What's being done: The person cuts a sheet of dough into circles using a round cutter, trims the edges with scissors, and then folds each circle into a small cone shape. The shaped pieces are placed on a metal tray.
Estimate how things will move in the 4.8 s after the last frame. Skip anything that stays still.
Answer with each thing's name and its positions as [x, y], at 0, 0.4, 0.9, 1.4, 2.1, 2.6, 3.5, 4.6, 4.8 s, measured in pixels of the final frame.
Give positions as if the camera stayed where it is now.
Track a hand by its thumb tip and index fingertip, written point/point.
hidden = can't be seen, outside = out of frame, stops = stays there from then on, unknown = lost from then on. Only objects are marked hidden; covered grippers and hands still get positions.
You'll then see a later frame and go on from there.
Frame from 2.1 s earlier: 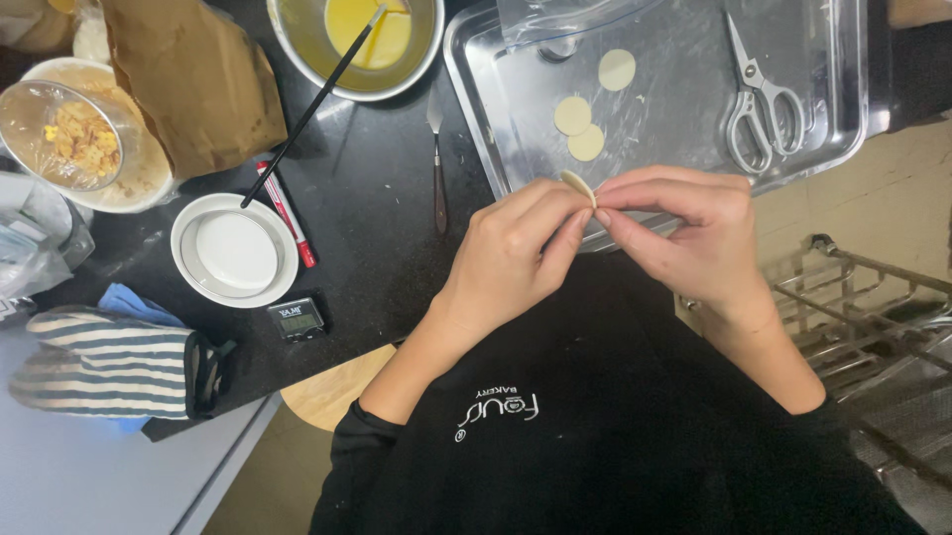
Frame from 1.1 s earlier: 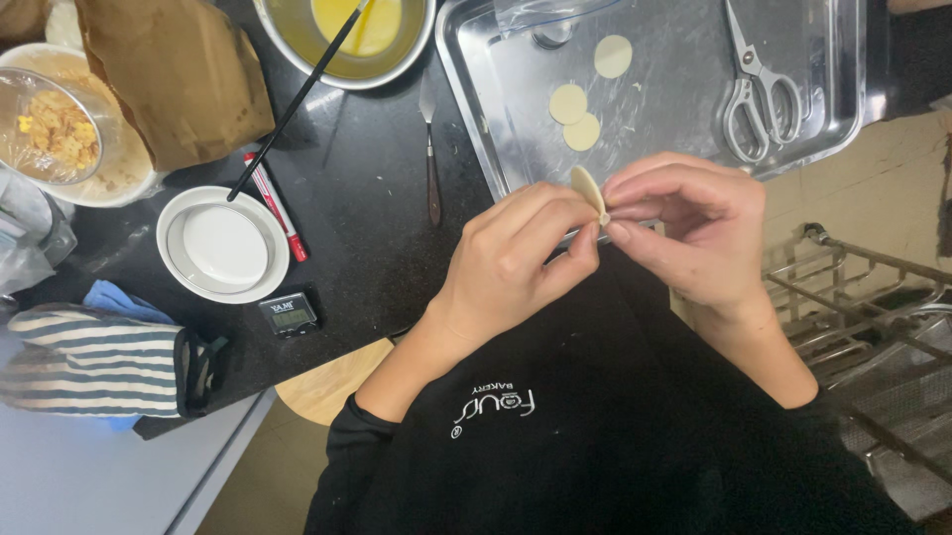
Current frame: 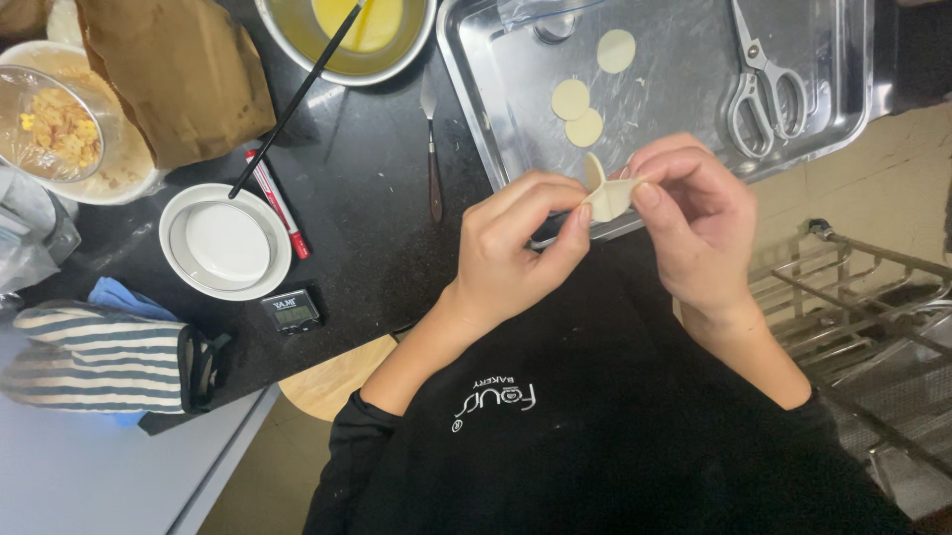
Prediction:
stack of dough circles: [595, 175] [578, 178] [561, 172] [591, 179] [595, 201] [597, 221] [595, 233] [606, 142] [597, 168]
pale dough circle: [613, 198] [596, 193] [625, 98] stops
left hand: [589, 207]/[583, 198] [580, 208]/[575, 201] [553, 183]/[551, 183] [595, 207]/[597, 195] [604, 234]/[603, 221] [606, 254]/[604, 240] [590, 224]/[591, 218] [593, 168]/[601, 157] [595, 199]/[603, 185]
right hand: [626, 188]/[629, 187] [601, 182]/[598, 175] [665, 97]/[688, 76] [615, 200]/[616, 188] [620, 224]/[619, 208] [625, 247]/[622, 229] [610, 223]/[610, 218] [620, 169]/[627, 152] [621, 194]/[620, 175]

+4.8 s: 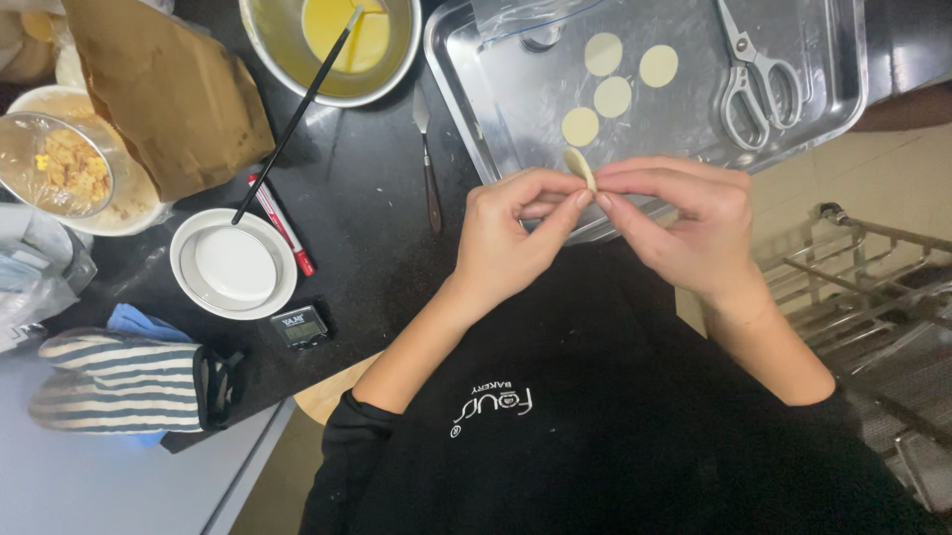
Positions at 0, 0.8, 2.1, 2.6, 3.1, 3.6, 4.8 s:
stack of dough circles: [580, 168] [560, 198] [560, 195] [573, 214] [581, 236] [553, 210] [483, 239]
left hand: [581, 198]/[588, 184] [573, 232]/[567, 218] [571, 229]/[565, 214] [580, 248]/[577, 229] [591, 273]/[585, 252] [554, 240]/[549, 230] [505, 271]/[488, 256]
right hand: [604, 191]/[602, 174] [591, 224]/[585, 206] [591, 217]/[583, 202] [603, 234]/[602, 220] [606, 255]/[612, 235] [568, 238]/[581, 207] [508, 250]/[514, 229]

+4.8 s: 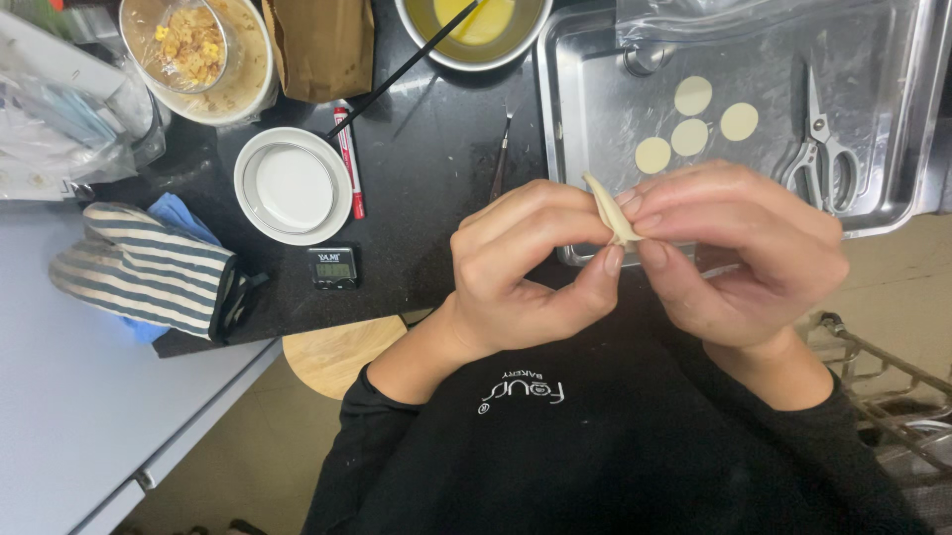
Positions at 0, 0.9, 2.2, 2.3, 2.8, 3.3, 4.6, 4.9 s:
stack of dough circles: [610, 210] [642, 185] [687, 174] [693, 177] [675, 207] [677, 220] [687, 212] [683, 220]
left hand: [617, 247]/[613, 225] [644, 202]/[640, 192] [650, 204]/[665, 185] [656, 212]/[669, 195] [671, 239]/[682, 224] [682, 252]/[688, 234] [670, 233]/[673, 209] [669, 224]/[674, 208]
right hand: [635, 225]/[645, 208] [682, 193]/[687, 186] [687, 194]/[710, 180] [693, 203]/[709, 192] [698, 237]/[707, 217] [701, 243]/[706, 226] [697, 240]/[724, 207] [714, 233]/[732, 187]

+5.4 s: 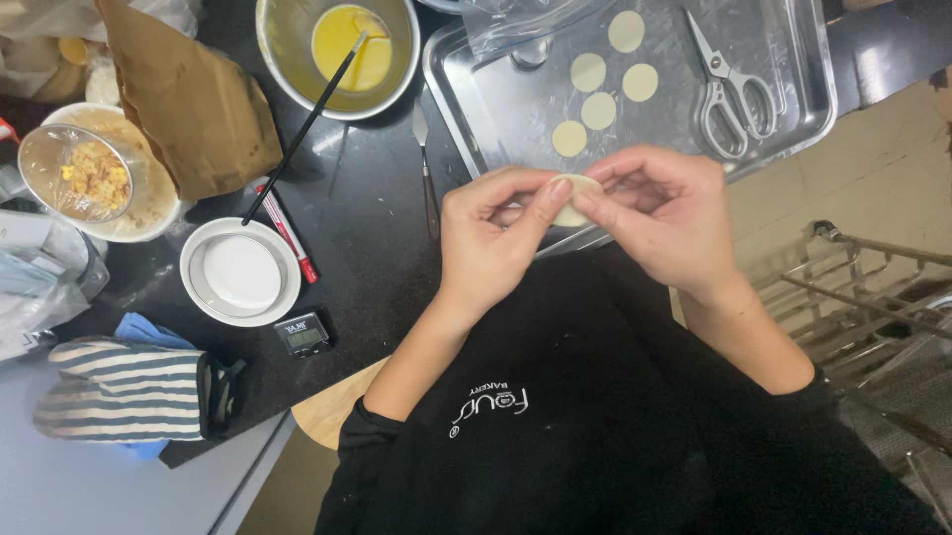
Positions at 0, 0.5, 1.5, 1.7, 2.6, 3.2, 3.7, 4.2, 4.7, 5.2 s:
stack of dough circles: [571, 199] [553, 189] [610, 164] [593, 172] [579, 175] [579, 173] [581, 175] [583, 181] [589, 184] [591, 169]
left hand: [559, 191]/[564, 180] [550, 191]/[549, 183] [571, 183]/[568, 178] [583, 190]/[581, 180] [585, 219]/[586, 201] [588, 217]/[585, 202] [591, 216]/[587, 204] [599, 222]/[589, 211] [603, 223]/[587, 212] [599, 204]/[585, 200]
right hand: [582, 197]/[585, 174] [576, 198]/[572, 184] [628, 221]/[646, 204] [616, 206]/[626, 181] [609, 202]/[609, 187] [612, 202]/[609, 187] [612, 202]/[613, 187] [618, 206]/[614, 190] [617, 207]/[618, 196] [621, 188]/[625, 176]

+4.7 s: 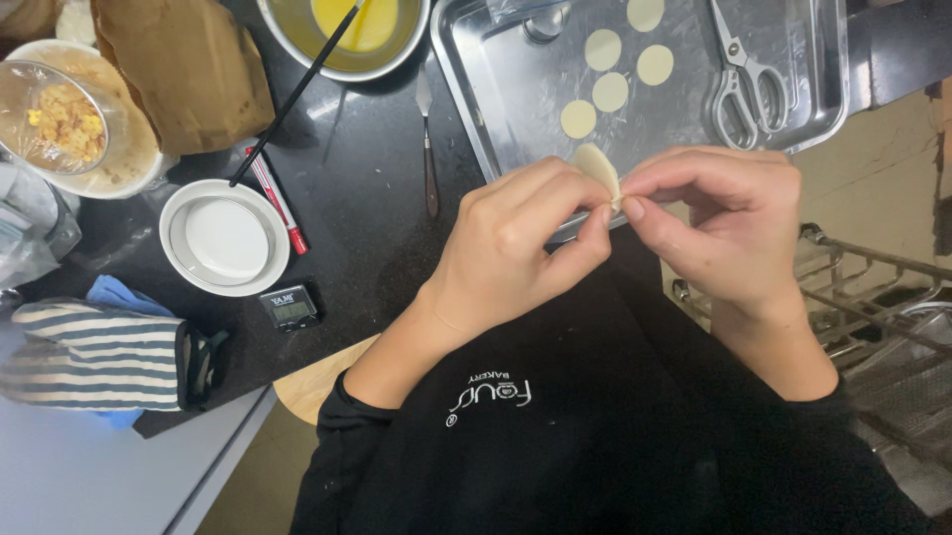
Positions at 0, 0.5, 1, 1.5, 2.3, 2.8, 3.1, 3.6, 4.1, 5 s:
stack of dough circles: [598, 174] [600, 159] [591, 149] [589, 146] [542, 191] [545, 189] [533, 187] [533, 186] [542, 187] [587, 162]
whitish dough circle: hidden hidden [613, 167] [600, 163] [619, 143] [629, 128] [637, 116] [619, 147] stops
left hand: [611, 216]/[596, 203] [606, 196]/[593, 191] [597, 186]/[588, 176] [578, 176]/[567, 183] [542, 185]/[530, 197] [543, 185]/[532, 195] [532, 182]/[520, 195] [532, 183]/[521, 195] [540, 182]/[531, 193] [587, 194]/[592, 182]
right hand: [625, 200]/[627, 189] [629, 181]/[635, 168] [609, 159]/[612, 149] [611, 149]/[605, 147] [639, 134]/[638, 133] [604, 84]/[657, 31] [656, 62]/[698, 13] [689, 59]/[675, 85] [639, 119]/[645, 120] [609, 186]/[610, 175]

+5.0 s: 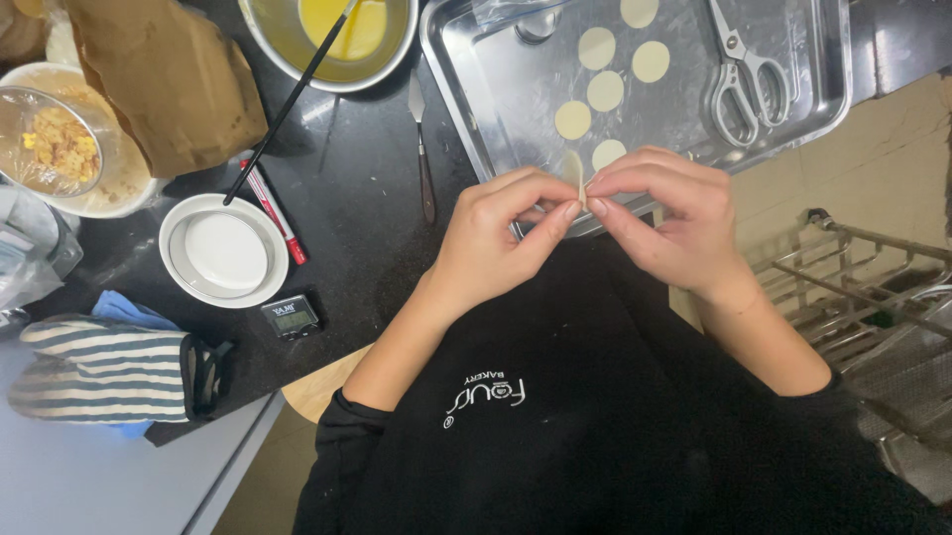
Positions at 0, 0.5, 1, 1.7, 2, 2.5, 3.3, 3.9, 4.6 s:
stack of dough circles: [574, 177] [573, 189] [574, 195] [571, 203] [576, 210] [586, 223] [567, 133] [615, 87] [606, 51]
whitish dough circle: [608, 155] [608, 155] [608, 155] [608, 155] [608, 155] [608, 155] [607, 157] [617, 145] [650, 51]
left hand: [574, 209]/[579, 197] [578, 225]/[580, 212] [580, 232]/[582, 218] [580, 244]/[574, 233] [582, 250]/[579, 238] [588, 259]/[587, 240] [576, 144]/[569, 131] [607, 100]/[616, 62] [609, 74]/[608, 35]
right hand: [597, 199]/[597, 189] [600, 215]/[598, 203] [602, 223]/[599, 209] [602, 231]/[599, 214] [603, 240]/[600, 221] [616, 242]/[611, 229] [606, 168]/[625, 141] [614, 151]/[626, 126] [640, 54]/[650, 38]

